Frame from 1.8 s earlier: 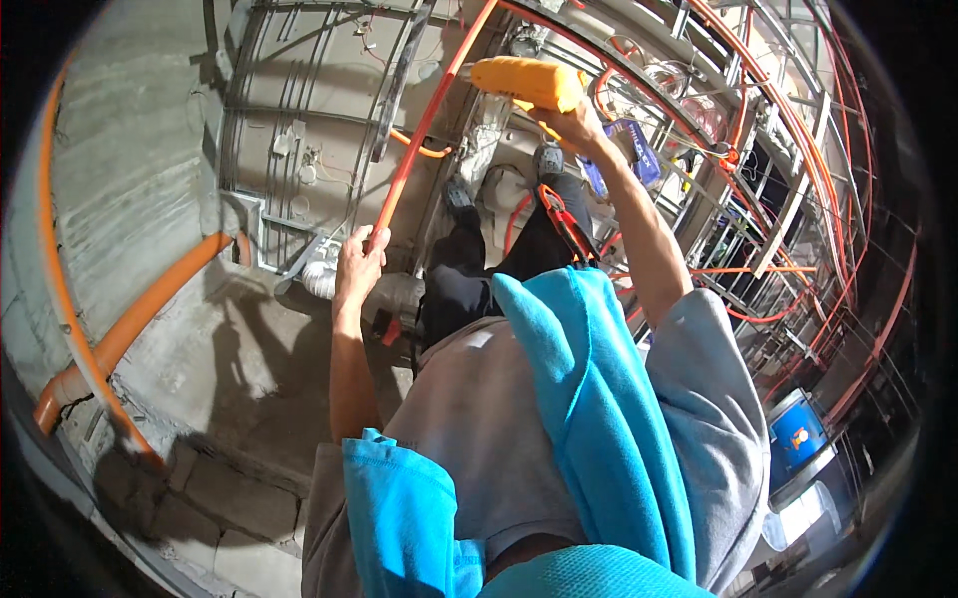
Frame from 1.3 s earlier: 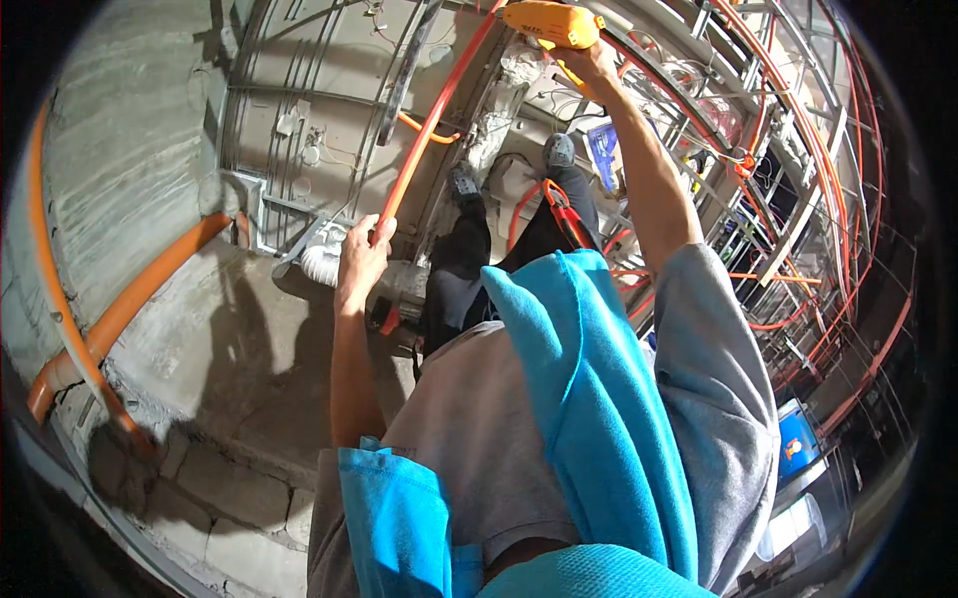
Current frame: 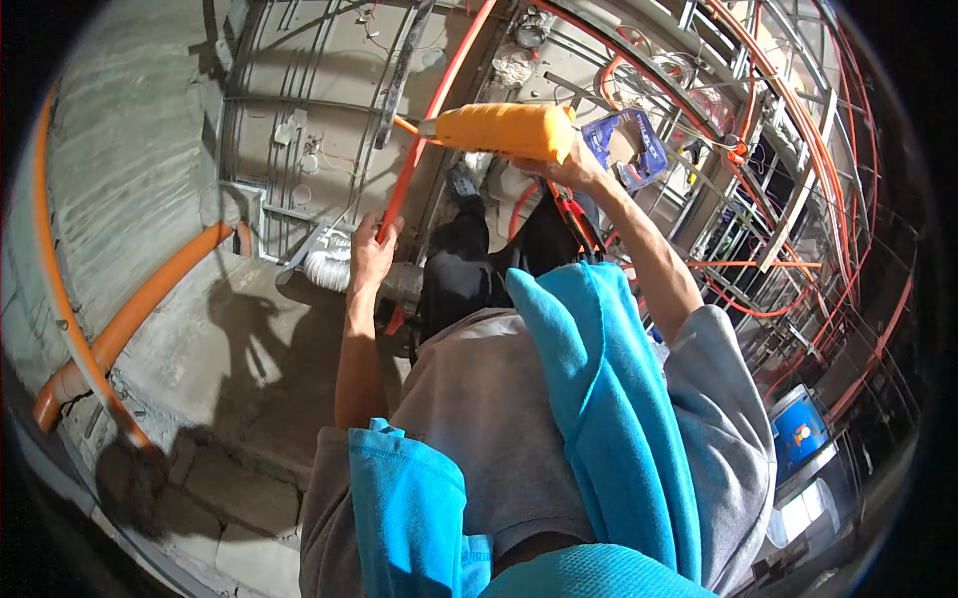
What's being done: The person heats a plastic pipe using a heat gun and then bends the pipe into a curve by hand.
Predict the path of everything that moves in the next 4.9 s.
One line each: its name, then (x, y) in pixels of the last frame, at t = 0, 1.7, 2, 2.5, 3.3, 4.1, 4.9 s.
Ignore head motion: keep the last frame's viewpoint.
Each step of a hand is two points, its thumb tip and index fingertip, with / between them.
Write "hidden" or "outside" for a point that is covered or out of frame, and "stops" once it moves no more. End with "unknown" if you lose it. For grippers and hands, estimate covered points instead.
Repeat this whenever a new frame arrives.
yellow heat gun: (509, 132) (551, 54) (535, 84) (504, 134) (545, 43) (545, 54) (515, 127)
right hand: (518, 163)/(520, 134) (556, 79)/(560, 69) (542, 115)/(544, 92) (519, 158)/(513, 134) (544, 71)/(547, 53) (547, 82)/(555, 80) (526, 150)/(526, 118)

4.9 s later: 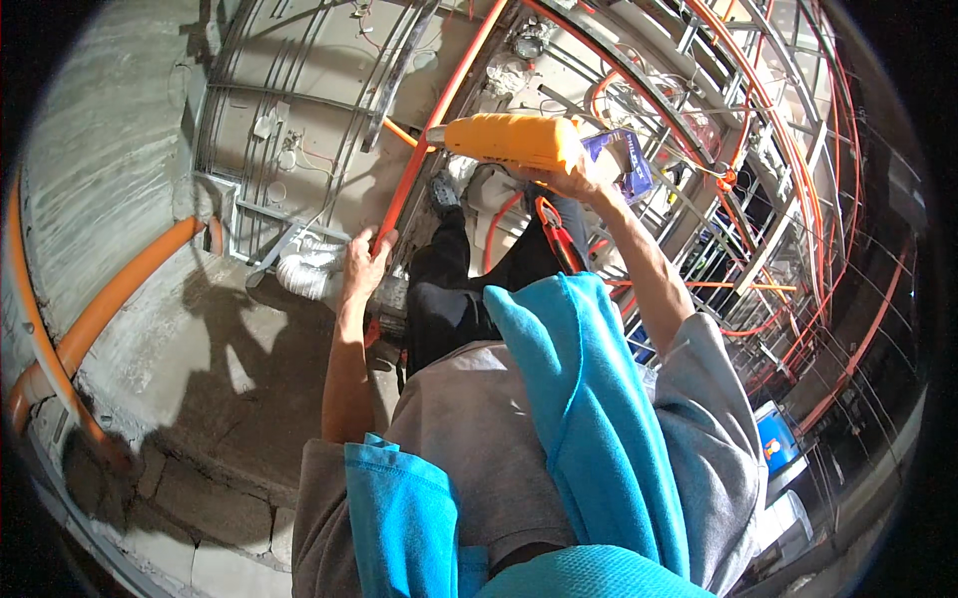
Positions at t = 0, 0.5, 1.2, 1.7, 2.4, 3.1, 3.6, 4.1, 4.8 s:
yellow heat gun: (513, 142) (512, 136) (551, 44) (545, 66) (503, 140) (537, 87) (510, 142) (537, 98) (559, 27)
right hand: (523, 167)/(525, 133) (523, 159)/(529, 134) (548, 71)/(555, 52) (542, 97)/(547, 85) (510, 170)/(514, 143) (537, 117)/(545, 94) (525, 163)/(529, 133) (544, 130)/(543, 111) (554, 51)/(564, 38)

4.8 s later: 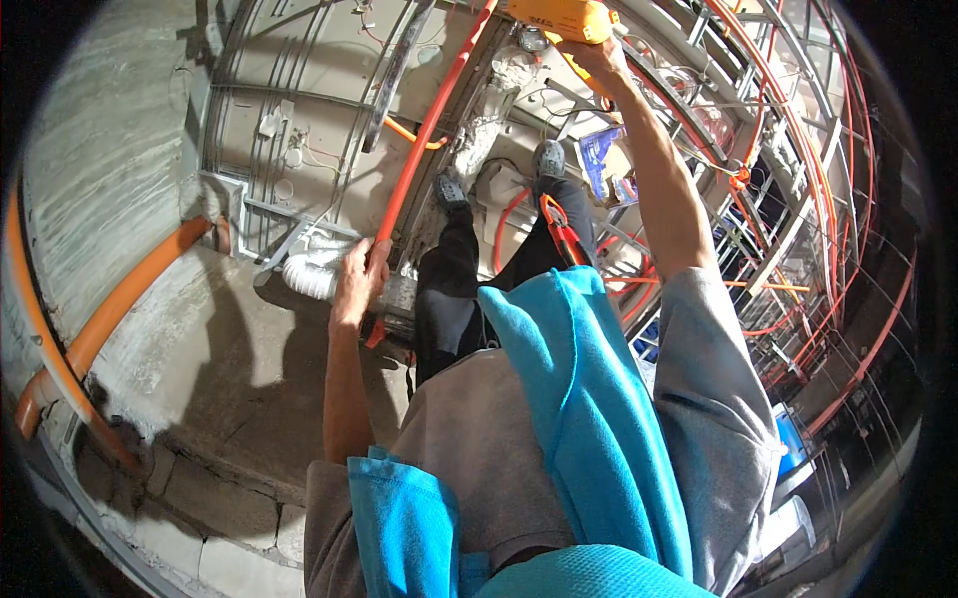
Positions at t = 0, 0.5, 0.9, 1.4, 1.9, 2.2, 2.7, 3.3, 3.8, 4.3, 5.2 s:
yellow heat gun: (563, 19) (535, 62) (523, 118) (502, 180) (532, 85) (559, 48) (550, 39) (533, 122) (500, 170) (538, 66) (558, 68)
left hand: (389, 244)/(385, 255) (390, 243)/(378, 241) (391, 241)/(384, 246) (385, 240)/(394, 246) (384, 243)/(395, 249) (392, 232)/(401, 243) (384, 239)/(373, 229) (382, 240)/(389, 246) stops
right hand: (558, 45)/(568, 31) (541, 99)/(546, 76) (526, 147)/(533, 116) (525, 210)/(519, 175) (535, 117)/(541, 91) (556, 75)/(564, 56) (550, 64)/(559, 46) (538, 155)/(540, 121) (521, 198)/(524, 171) (537, 95)/(551, 73) (558, 96)/(565, 84)

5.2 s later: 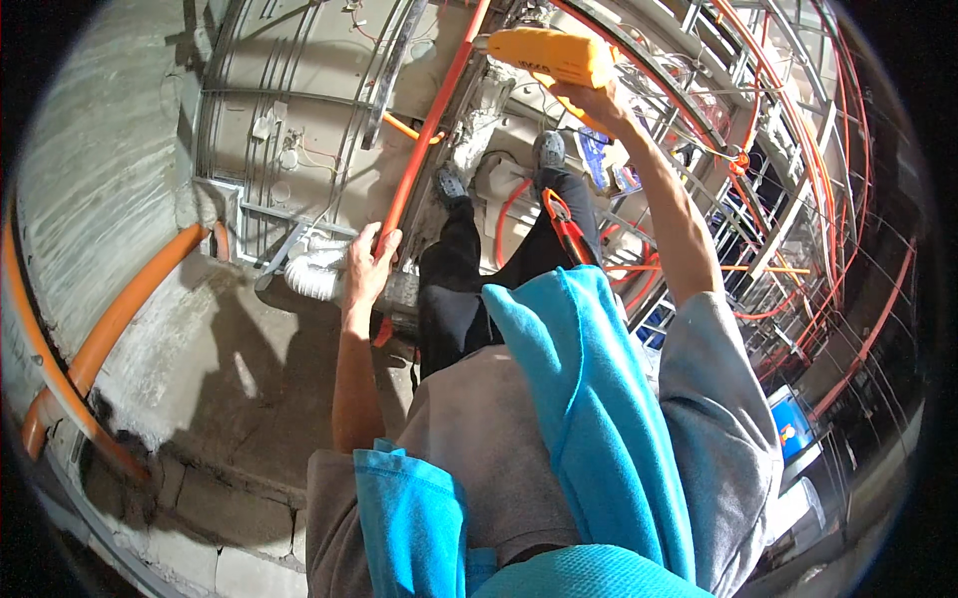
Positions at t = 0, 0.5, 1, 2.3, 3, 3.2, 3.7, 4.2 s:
orange plastic pipe: (415, 160) (409, 165) (398, 164) (401, 163) (399, 164) (396, 166) stops
yellow heat gun: (554, 58) (530, 128) (535, 115) (553, 20) (526, 104) (513, 142) (499, 171) (537, 72)
right hand: (555, 85)/(562, 73) (533, 157)/(537, 126) (534, 143)/(541, 118) (542, 38)/(554, 24) (534, 129)/(536, 105) (525, 177)/(524, 145) (525, 200)/(519, 173) (539, 96)/(544, 78)

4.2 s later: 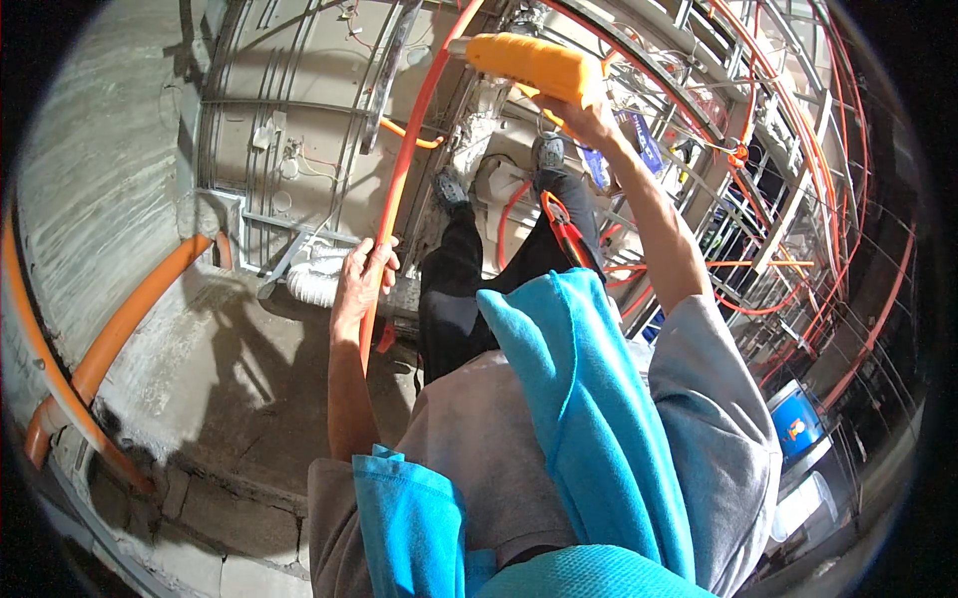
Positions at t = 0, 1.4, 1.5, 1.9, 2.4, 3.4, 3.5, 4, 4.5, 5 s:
yellow heat gun: (537, 70) (498, 198) (501, 192) (544, 80) (577, 24) (518, 142) (511, 166) (533, 113) (552, 44) (574, 24)
left hand: (388, 244)/(397, 244) (391, 240)/(393, 236) (392, 240)/(395, 238) (389, 240)/(400, 245) (393, 245)/(396, 248) (394, 236)/(401, 240) (399, 239)/(400, 240) (394, 235)/(400, 233) (388, 234)/(400, 234) (390, 228)/(394, 225)
right hand: (540, 94)/(545, 77) (530, 231)/(519, 199) (533, 222)/(522, 194) (547, 110)/(550, 96) (557, 44)/(563, 37) (531, 172)/(528, 141) (531, 201)/(524, 167) (542, 140)/(545, 113) (550, 72)/(553, 62) (554, 47)/(561, 45)

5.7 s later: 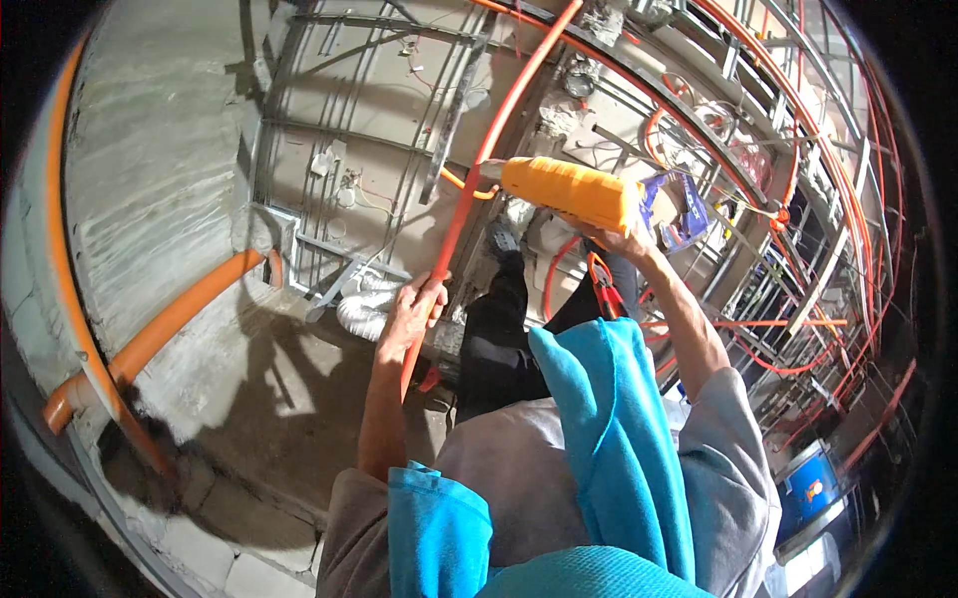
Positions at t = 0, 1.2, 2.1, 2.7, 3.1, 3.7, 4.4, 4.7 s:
orange plastic pipe: (463, 206) (458, 149) (470, 147) (464, 152) (450, 159) (473, 135) (474, 132) (486, 118)
yellow heat gun: (573, 194) (673, 241) (660, 214) (660, 214) (660, 214) (660, 214) (660, 214) hidden
left hand: (438, 282)/(448, 281) (431, 273)/(427, 262) (449, 260)/(447, 249) (440, 242)/(436, 240) (426, 246)/(426, 247) (440, 225)/(433, 224) (437, 230)/(427, 240) (446, 230)/(441, 239)
right hand: (572, 227)/(572, 196) (648, 257)/(660, 251) (620, 222)/(630, 215) (616, 93)/(633, 65) (636, 77)/(641, 57) (657, 78)/(662, 60) (637, 88)/(648, 72) (638, 94)/(648, 83)

